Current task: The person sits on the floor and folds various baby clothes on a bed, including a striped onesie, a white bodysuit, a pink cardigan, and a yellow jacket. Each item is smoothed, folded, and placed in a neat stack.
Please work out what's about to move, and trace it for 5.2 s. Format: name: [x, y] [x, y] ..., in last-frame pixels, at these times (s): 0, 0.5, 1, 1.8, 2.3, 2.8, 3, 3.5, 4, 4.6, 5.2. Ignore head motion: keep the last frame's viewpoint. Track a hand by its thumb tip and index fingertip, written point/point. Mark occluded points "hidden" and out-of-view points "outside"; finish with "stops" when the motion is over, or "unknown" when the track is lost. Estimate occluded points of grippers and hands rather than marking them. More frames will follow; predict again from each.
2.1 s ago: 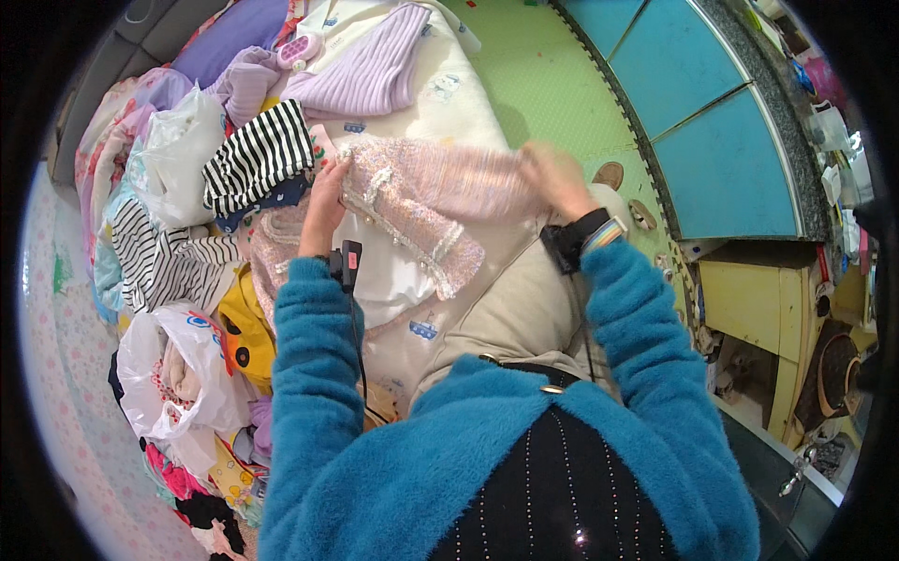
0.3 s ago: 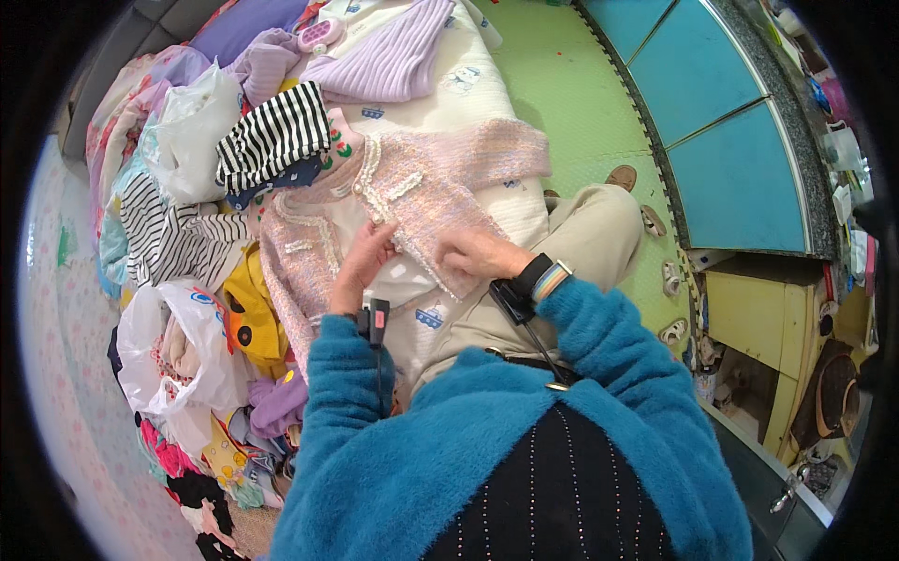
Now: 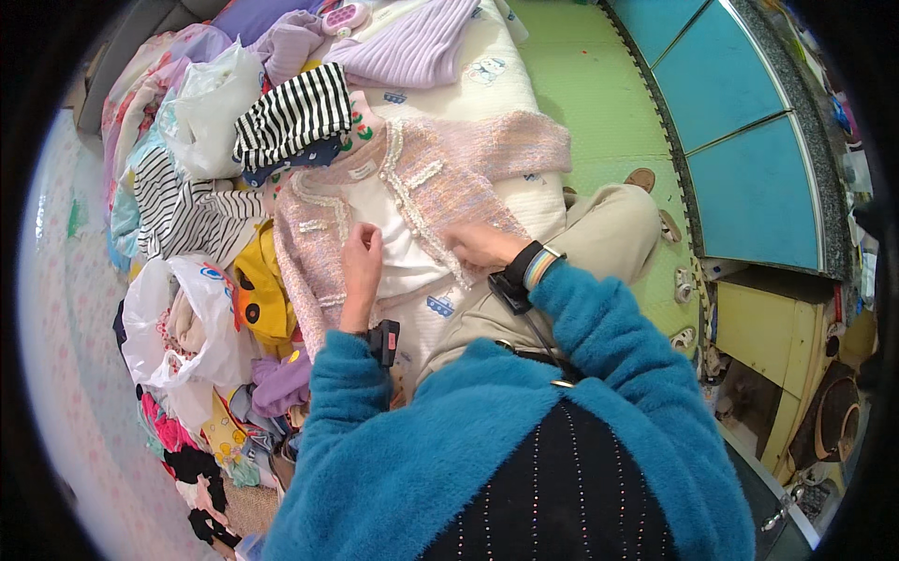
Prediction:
pink tweed cardigan: [398, 201] [396, 202] [398, 203] [400, 202] [401, 203] [404, 204] [407, 204] [406, 202] [402, 207] [400, 211] [421, 234]
left hand: [381, 231]/[371, 226] [351, 264]/[338, 251] [383, 230]/[373, 232] [388, 236]/[384, 240] [400, 234]/[395, 234] [406, 234]/[405, 240] [406, 241]/[401, 237] [422, 299]/[418, 280] [411, 297]/[406, 284] [355, 298]/[336, 279] [391, 340]/[390, 312]
right hand: [459, 250]/[452, 251] [458, 248]/[452, 249] [460, 247]/[453, 249] [458, 248]/[454, 249] [458, 249]/[453, 248] [460, 265]/[449, 244] [472, 278]/[436, 245] [457, 247]/[447, 232] [450, 282]/[437, 273] [452, 259]/[432, 257] [478, 288]/[460, 280]

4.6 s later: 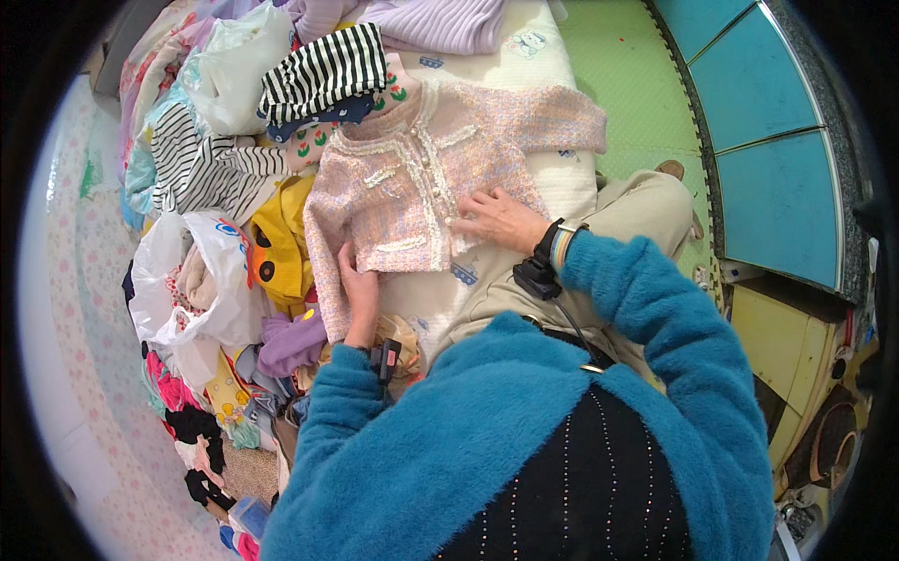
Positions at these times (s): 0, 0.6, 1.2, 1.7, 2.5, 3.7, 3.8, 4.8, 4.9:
pink tweed cardigan: [427, 175] [448, 200] [446, 198] [441, 197] [440, 198] [441, 200] [444, 201] stops
left hand: [374, 261]/[356, 241] [407, 306]/[408, 278] [386, 199]/[385, 174] [320, 262]/[326, 262] [352, 250]/[342, 230] [366, 179]/[369, 166] [359, 178]/[358, 164] [355, 192]/[347, 184] [356, 186]/[348, 173]
right hand: [478, 228]/[457, 225] [502, 260]/[484, 250] [470, 246]/[465, 244] [468, 245]/[464, 245] [471, 245]/[466, 244] [478, 243]/[469, 242] [475, 242]/[469, 241] [474, 192]/[480, 184] [484, 178]/[488, 173]

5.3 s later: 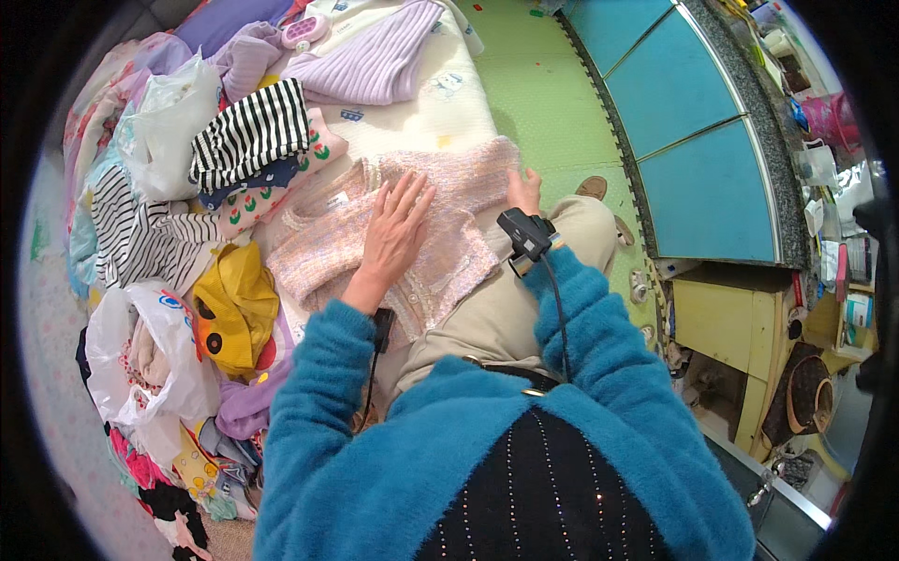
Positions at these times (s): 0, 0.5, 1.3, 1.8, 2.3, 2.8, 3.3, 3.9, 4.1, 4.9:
pink tweed cardigan: [393, 241] [399, 237] [377, 256] [369, 255] [375, 252] [370, 260] [370, 231] [381, 259] stops
left hand: [423, 221]/[432, 190] [430, 196]/[430, 173] [322, 245]/[320, 229] [328, 234]/[321, 206] [346, 200]/[329, 174] [352, 233]/[337, 210] [364, 251]/[370, 232] [403, 298]/[398, 271] [354, 283]/[338, 261] [314, 285]/[298, 275]
right hand: [508, 167]/[524, 170] [518, 155]/[527, 148] [406, 250]/[391, 220] [388, 253]/[374, 242] [386, 261]/[374, 258] [384, 266]/[374, 266] [389, 269]/[383, 252] [430, 249]/[428, 254] [434, 248]/[430, 254] [442, 215]/[458, 168]

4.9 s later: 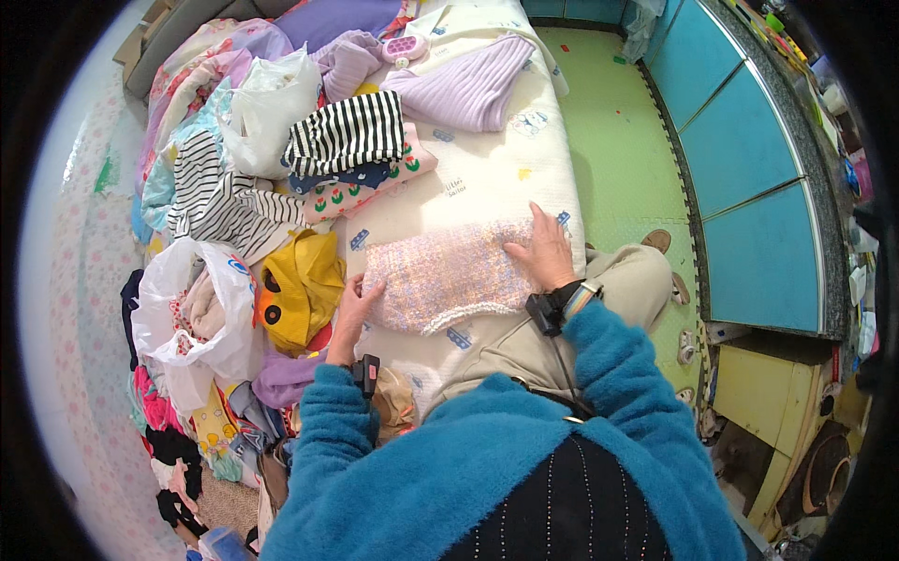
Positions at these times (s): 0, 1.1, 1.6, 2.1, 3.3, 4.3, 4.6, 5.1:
pink tweed cardigan: [449, 273] [453, 257] [445, 249] stops
left hand: [382, 285]/[368, 273] [411, 282]/[434, 266] [401, 269]/[423, 257] [398, 268]/[423, 260] [430, 265]/[441, 255] [434, 264]/[446, 256] stops
right hand: [514, 244]/[535, 202] [514, 221]/[496, 228] [505, 233]/[503, 230] [507, 231]/[521, 223] [504, 240]/[524, 227] stops

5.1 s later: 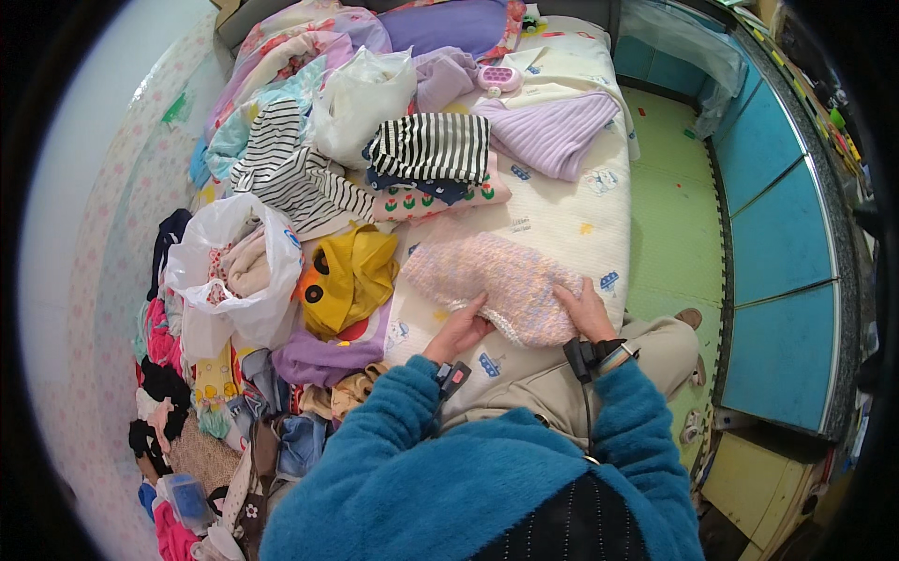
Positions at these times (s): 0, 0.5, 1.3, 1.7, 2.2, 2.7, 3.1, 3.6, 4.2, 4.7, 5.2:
pink tweed cardigan: [494, 282] [498, 283] [456, 200] [415, 121] [414, 143] stops
yellow duck smock jacket: [347, 279] [347, 279] [347, 279] [347, 279] [347, 279] [347, 279] [358, 281] [487, 296] [540, 298] [556, 296] [564, 304]
left hand: [484, 293]/[497, 288] [485, 292]/[497, 286] [439, 228]/[438, 211] [395, 143]/[401, 132] [398, 161]/[406, 157] [375, 246]/[356, 231] [358, 271]/[350, 263] [563, 354]/[566, 343] [475, 314]/[469, 299] [491, 289]/[496, 293] [505, 330]/[503, 314]
right hand: [556, 288]/[578, 278] [557, 287]/[583, 275] [579, 278]/[576, 269] [570, 284]/[571, 275] [567, 287]/[569, 276] [564, 292]/[568, 279] [561, 292]/[563, 282] [544, 296]/[533, 290] [612, 265]/[631, 249] [588, 292]/[584, 279] [648, 287]/[634, 281]

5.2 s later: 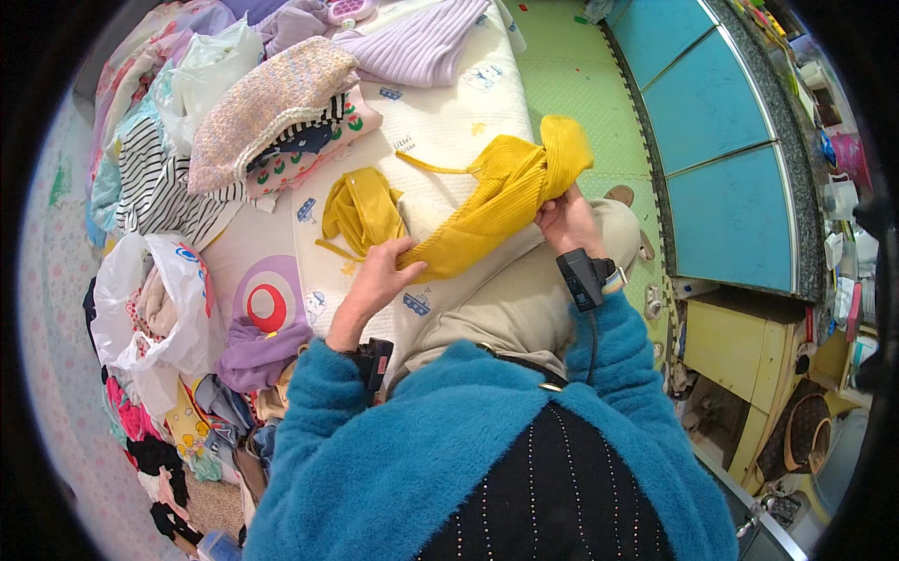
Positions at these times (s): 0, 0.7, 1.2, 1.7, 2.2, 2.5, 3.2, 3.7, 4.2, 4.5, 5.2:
yellow duck smock jacket: [464, 217] [449, 238] [442, 230] [442, 221] [447, 215] [452, 215] [392, 82] [434, 199] [427, 201] [436, 200] [436, 204]
left hand: [419, 262]/[412, 245] [415, 276]/[417, 259] [360, 245]/[367, 221] [322, 207]/[328, 185] [371, 203]/[359, 187] [380, 222]/[373, 202] [229, 170]/[232, 143] [302, 283]/[300, 272] [366, 222]/[357, 210] [378, 239]/[370, 225] [392, 204]/[381, 194]
right hand: [564, 173]/[546, 171] [476, 260]/[466, 234] [508, 237]/[508, 214] [548, 195]/[546, 176] [559, 202]/[555, 184] [555, 202]/[557, 189] [605, 139]/[605, 122] [483, 265]/[475, 256] [463, 260]/[458, 252] [463, 248]/[460, 225] [474, 263]/[465, 255]

